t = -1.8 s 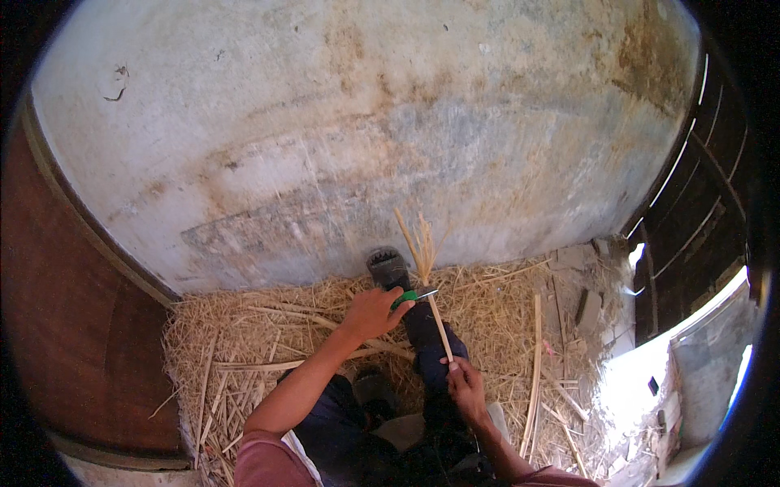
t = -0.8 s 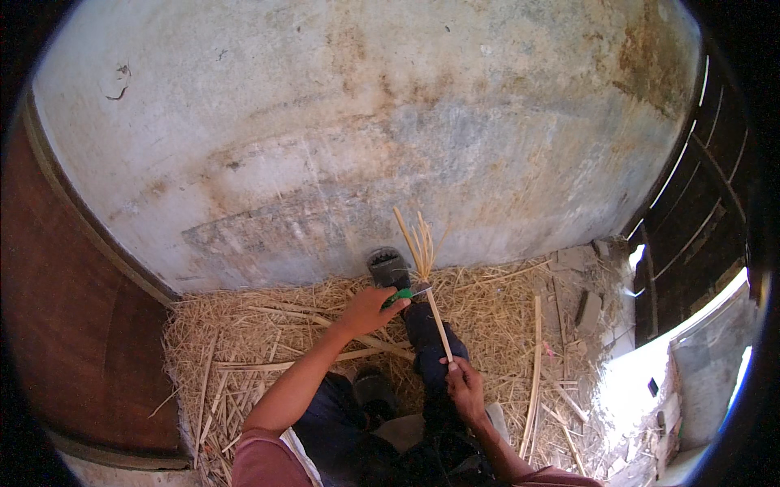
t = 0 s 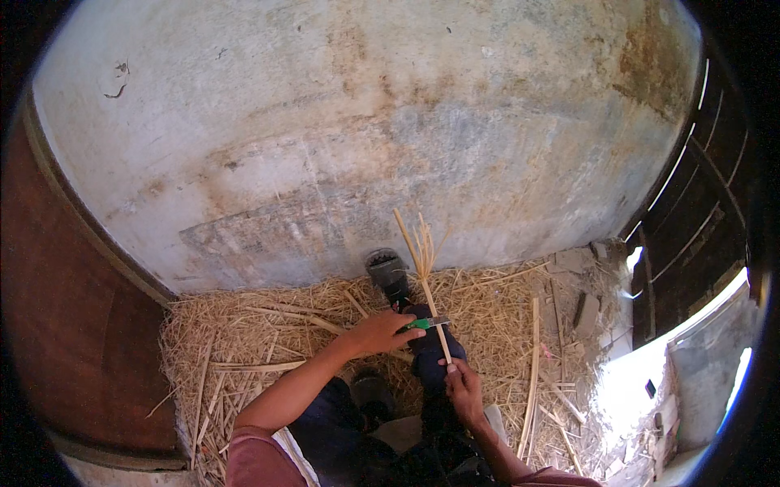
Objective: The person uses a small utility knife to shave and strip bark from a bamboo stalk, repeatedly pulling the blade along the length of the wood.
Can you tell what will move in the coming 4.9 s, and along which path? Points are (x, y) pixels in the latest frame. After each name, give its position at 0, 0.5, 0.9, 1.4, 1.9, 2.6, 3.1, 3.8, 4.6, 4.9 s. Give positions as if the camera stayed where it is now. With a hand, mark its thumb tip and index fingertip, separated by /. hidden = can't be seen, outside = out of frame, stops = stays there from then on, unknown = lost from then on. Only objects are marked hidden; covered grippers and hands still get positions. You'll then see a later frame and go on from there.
green utility knife: (424, 323) (428, 331) (419, 305) (417, 302) (416, 301) (424, 325) (425, 325) (425, 312) (390, 277) (420, 316)
bamboo strip with frayed end: (430, 301) (429, 301) (429, 302) (429, 302) (429, 302) (427, 301) (427, 301) (425, 302) (405, 303) (425, 301)
left hand: (421, 331)/(411, 319) (427, 337)/(412, 329) (418, 319)/(408, 307) (419, 316)/(405, 311) (420, 317)/(404, 307) (423, 332)/(410, 325) (424, 334)/(415, 324) (432, 324)/(425, 316) (401, 286)/(395, 294) (424, 326)/(415, 310)
right hand: (451, 367)/(441, 364) (450, 368)/(441, 365) (450, 368)/(441, 365) (450, 368)/(441, 365) (449, 369)/(440, 366) (448, 368)/(440, 365) (448, 368)/(440, 367) (447, 370)/(439, 367) (447, 407)/(453, 393) (445, 395)/(450, 390)

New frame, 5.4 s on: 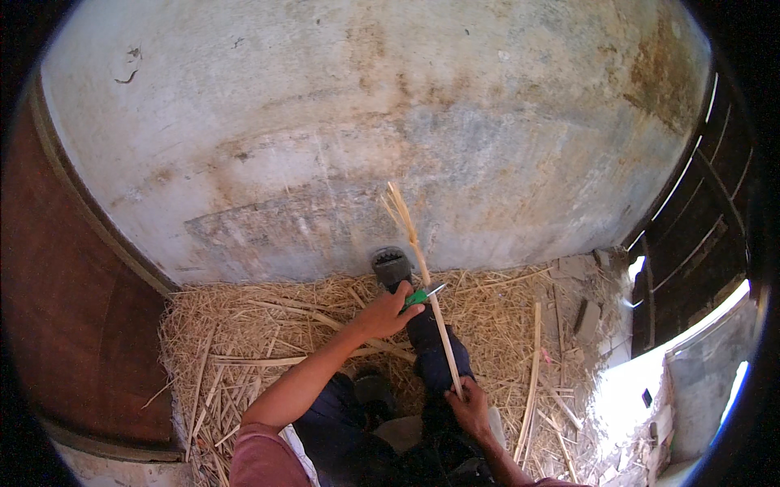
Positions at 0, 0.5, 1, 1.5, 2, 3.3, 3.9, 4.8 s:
green utility knife: (419, 296) (417, 298) (420, 291) (431, 307) (426, 297) (434, 312) (428, 301) (434, 302)
left hand: (421, 309)/(409, 299) (411, 311)/(405, 296) (415, 300)/(410, 297) (422, 310)/(415, 310) (421, 312)/(414, 304) (426, 322)/(421, 311) (424, 315)/(416, 302) (427, 316)/(423, 302)

